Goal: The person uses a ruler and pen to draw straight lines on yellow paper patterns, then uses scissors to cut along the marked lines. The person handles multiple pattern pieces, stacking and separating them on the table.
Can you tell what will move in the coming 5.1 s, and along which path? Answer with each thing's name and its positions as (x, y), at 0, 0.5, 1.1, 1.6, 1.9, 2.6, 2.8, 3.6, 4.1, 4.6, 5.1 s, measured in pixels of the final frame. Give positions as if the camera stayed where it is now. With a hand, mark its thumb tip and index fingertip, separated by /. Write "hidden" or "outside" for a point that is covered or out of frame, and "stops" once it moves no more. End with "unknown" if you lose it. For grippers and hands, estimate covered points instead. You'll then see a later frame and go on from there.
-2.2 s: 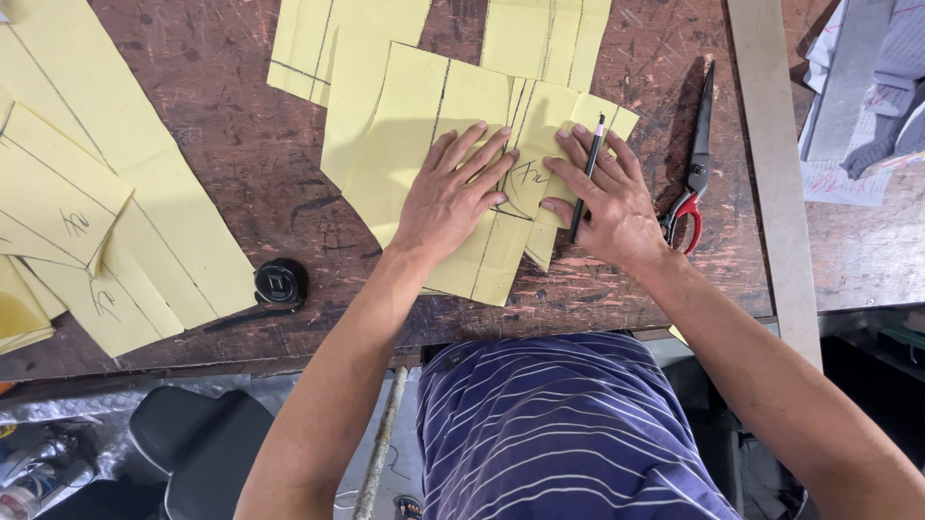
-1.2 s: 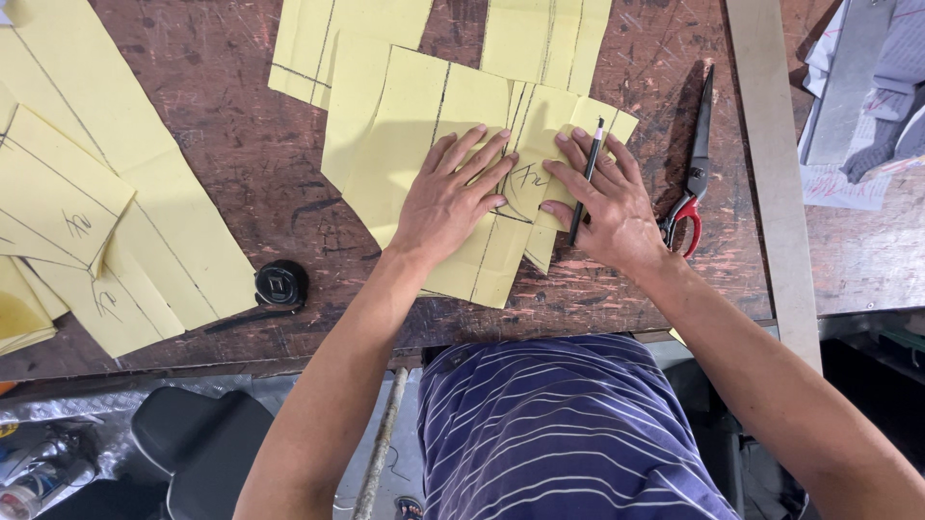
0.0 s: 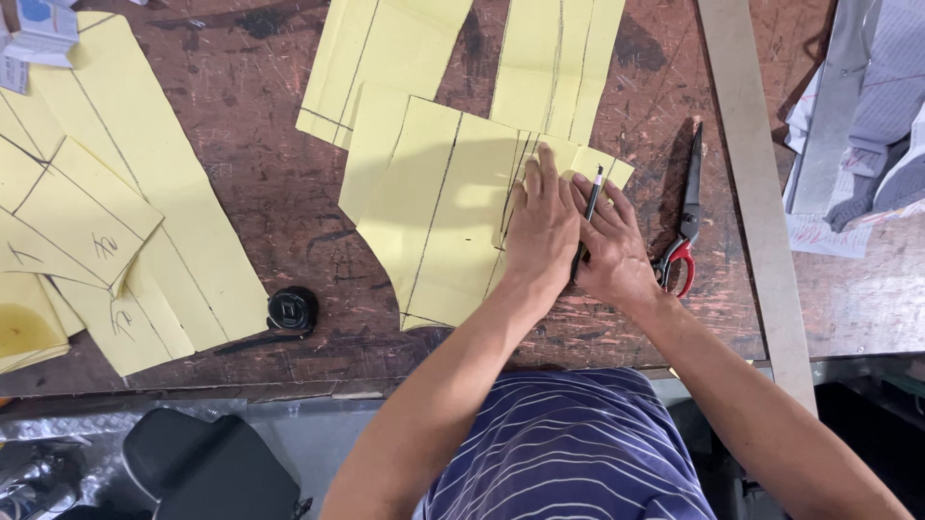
black marking pencil: (587, 224) (595, 217) (663, 115) (571, 144) (567, 143) (566, 149) (569, 144) (560, 177) (552, 176) (551, 208) (553, 194)
left hand: (545, 219)/(553, 169) (567, 219)/(557, 157) (581, 216)/(552, 148) (588, 215)/(558, 148) (588, 211)/(560, 148) (593, 211)/(563, 151) (594, 212)/(565, 151) (583, 202)/(563, 151) stops
right hand: (570, 241)/(565, 194) (575, 238)/(565, 196) (649, 86)/(621, 98) (562, 145)/(551, 125) (559, 148)/(547, 124) (561, 150)/(547, 127) (564, 147)/(551, 125) (555, 175)/(538, 159) (543, 177)/(528, 164) (544, 202)/(528, 189) (547, 193)/(532, 179)

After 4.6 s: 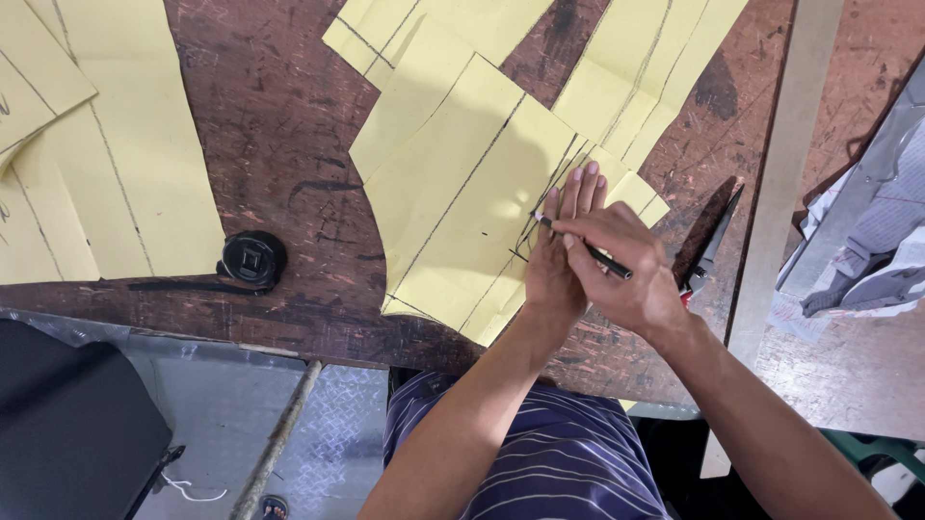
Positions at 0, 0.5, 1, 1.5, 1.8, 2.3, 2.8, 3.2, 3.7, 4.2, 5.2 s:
black marking pencil: (582, 246) (589, 232) (586, 237) (578, 249) (571, 257) (571, 266) (573, 259) (681, 216) (605, 221) (587, 251) (535, 270)
large folded yellow pattern with grid lines: (478, 201) (478, 201) (478, 201) (478, 201) (478, 201) (478, 201) (478, 201) (478, 201) (472, 229) (465, 208) (459, 198)
small yellow pattern piece marked Fr: (593, 217) (593, 217) (593, 217) (593, 217) (593, 217) (593, 217) (593, 217) (530, 130) (472, 121) (478, 93) (472, 85)
left hand: (588, 241)/(600, 178) (593, 244)/(597, 181) (592, 239)/(596, 177) (593, 231)/(600, 174) (599, 230)/(598, 174) (599, 228)/(600, 172) (601, 229)/(601, 170) (532, 160)/(544, 96) (492, 249)/(505, 206) (482, 264)/(491, 187) (457, 294)/(492, 185)
right hand: (575, 237)/(563, 219) (583, 230)/(571, 210) (575, 237)/(562, 214) (568, 247)/(556, 228) (560, 257)/(548, 238) (559, 265)/(545, 251) (563, 258)/(550, 245) (673, 214)/(664, 177) (591, 219)/(581, 200) (569, 249)/(568, 217) (519, 270)/(511, 240)

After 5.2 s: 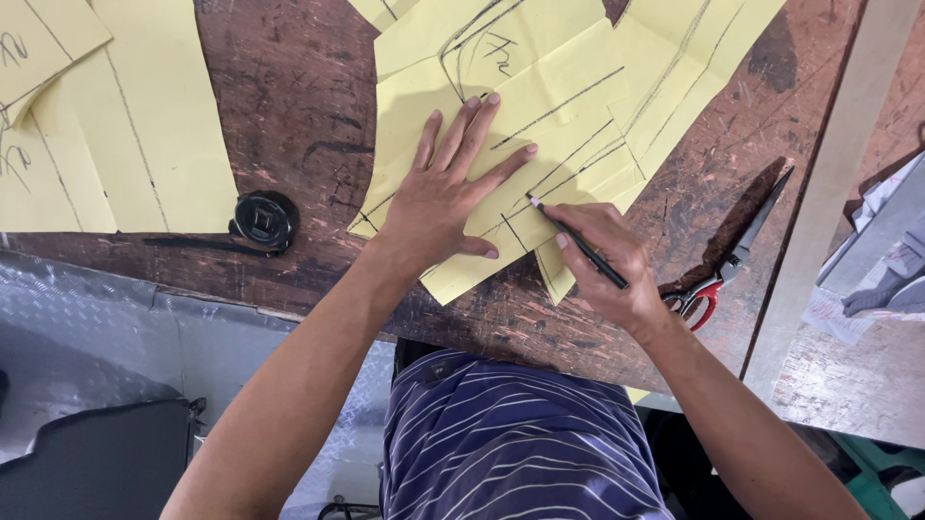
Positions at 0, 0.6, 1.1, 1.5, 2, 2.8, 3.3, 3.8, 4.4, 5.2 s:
right hand: (559, 240)/(553, 208) (546, 249)/(536, 218) (549, 251)/(536, 224) (553, 246)/(538, 218) (550, 247)/(535, 220) (550, 246)/(532, 221) (552, 250)/(530, 227) (555, 252)/(531, 229) (547, 245)/(527, 222) (548, 235)/(532, 212)

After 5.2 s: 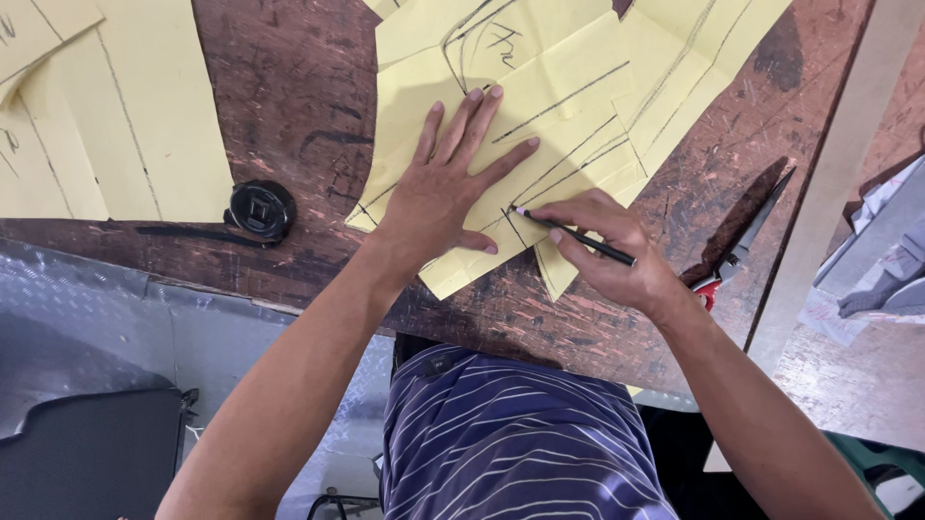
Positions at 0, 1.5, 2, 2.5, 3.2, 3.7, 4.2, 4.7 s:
black marking pencil: (572, 235) (645, 290) (574, 281) (553, 275) (537, 277) (569, 254) (428, 292) (442, 303)
left hand: (488, 259)/(537, 142) (511, 91)/outside (491, 279)/(535, 208) (482, 274)/(525, 202) (472, 269)/(518, 196) (469, 265)/(516, 193) (399, 180)/(425, 127) (398, 181)/(423, 126)
right hand: (555, 232)/(538, 208) (649, 280)/(625, 242) (557, 268)/(562, 238) (536, 260)/(542, 228) (525, 251)/(526, 229) (550, 231)/(555, 214) (411, 273)/(413, 243) (430, 265)/(434, 246)

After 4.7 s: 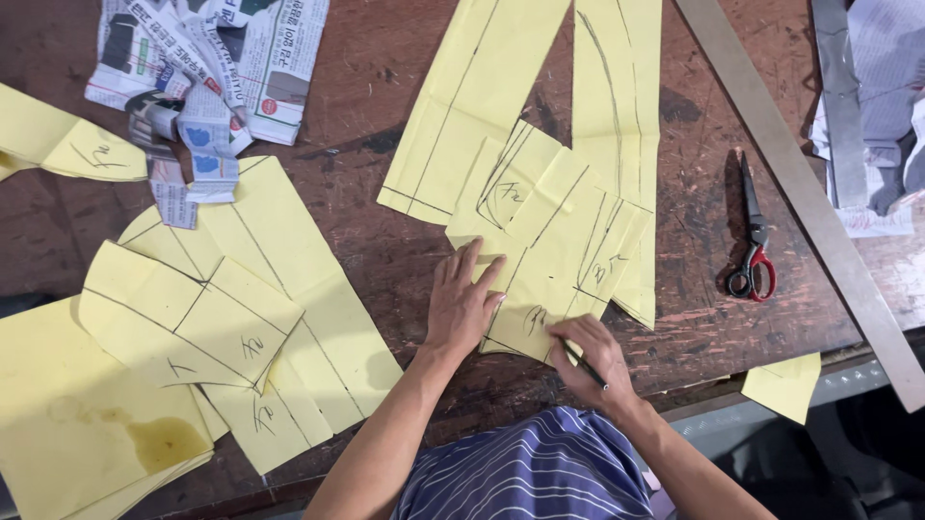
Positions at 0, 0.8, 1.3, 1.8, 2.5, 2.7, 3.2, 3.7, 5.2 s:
black marking pencil: (578, 358) (593, 313) (535, 272) (541, 244) (657, 272) (720, 297) (561, 278) (584, 256) (641, 198)
large folded yellow pattern with grid lines: (546, 266) (546, 266) (546, 266) (546, 266) (541, 267) (596, 277) (560, 234) (510, 261) (508, 258)
small yellow pattern piece marked Fr: (532, 182) (532, 182) (532, 182) (532, 182) (532, 182) (593, 199) (467, 137) stops
left hand: (502, 296)/(500, 256) (482, 260)/(491, 230) (484, 234)/(491, 196) (479, 231)/(485, 197) (540, 221)/(525, 168) (497, 218)/(487, 172) (440, 250)/(506, 232) (465, 281)/(453, 263) (430, 276)/(452, 264)
right hand: (555, 337)/(550, 323) (569, 301)/(566, 282) (512, 271)/(504, 259) (527, 235)/(522, 225) (623, 260)/(643, 245) (690, 270)/(704, 254) (525, 283)/(533, 248) (568, 254)/(557, 236) (595, 217)/(602, 193)

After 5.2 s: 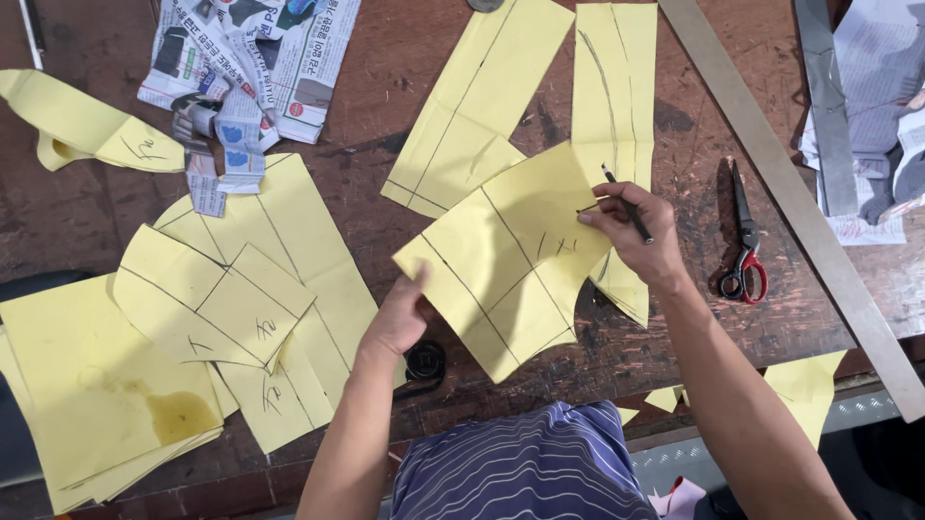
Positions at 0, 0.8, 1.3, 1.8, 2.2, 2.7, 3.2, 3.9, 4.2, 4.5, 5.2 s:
black marking pencil: (626, 202) (597, 214) (697, 199) (642, 261) (658, 254) (674, 246) (669, 245) (673, 240) stops
large folded yellow pattern with grid lines: (506, 263) (482, 278) (510, 252) (511, 250) (533, 245) stops
left hand: (427, 270)/(450, 263) (451, 257)/(466, 246) (372, 248)/(353, 239) (441, 311)/(433, 283) (541, 353)/(536, 317) (540, 349)/(523, 311) (536, 347)/(523, 307) (537, 343)/(525, 304) stops
right hand: (583, 219)/(590, 198) (570, 217)/(572, 208) (666, 199)/(679, 179) (622, 263)/(626, 233) (639, 260)/(640, 230) (657, 254)/(649, 226) (653, 251)/(645, 225) (656, 248)/(648, 223) stops

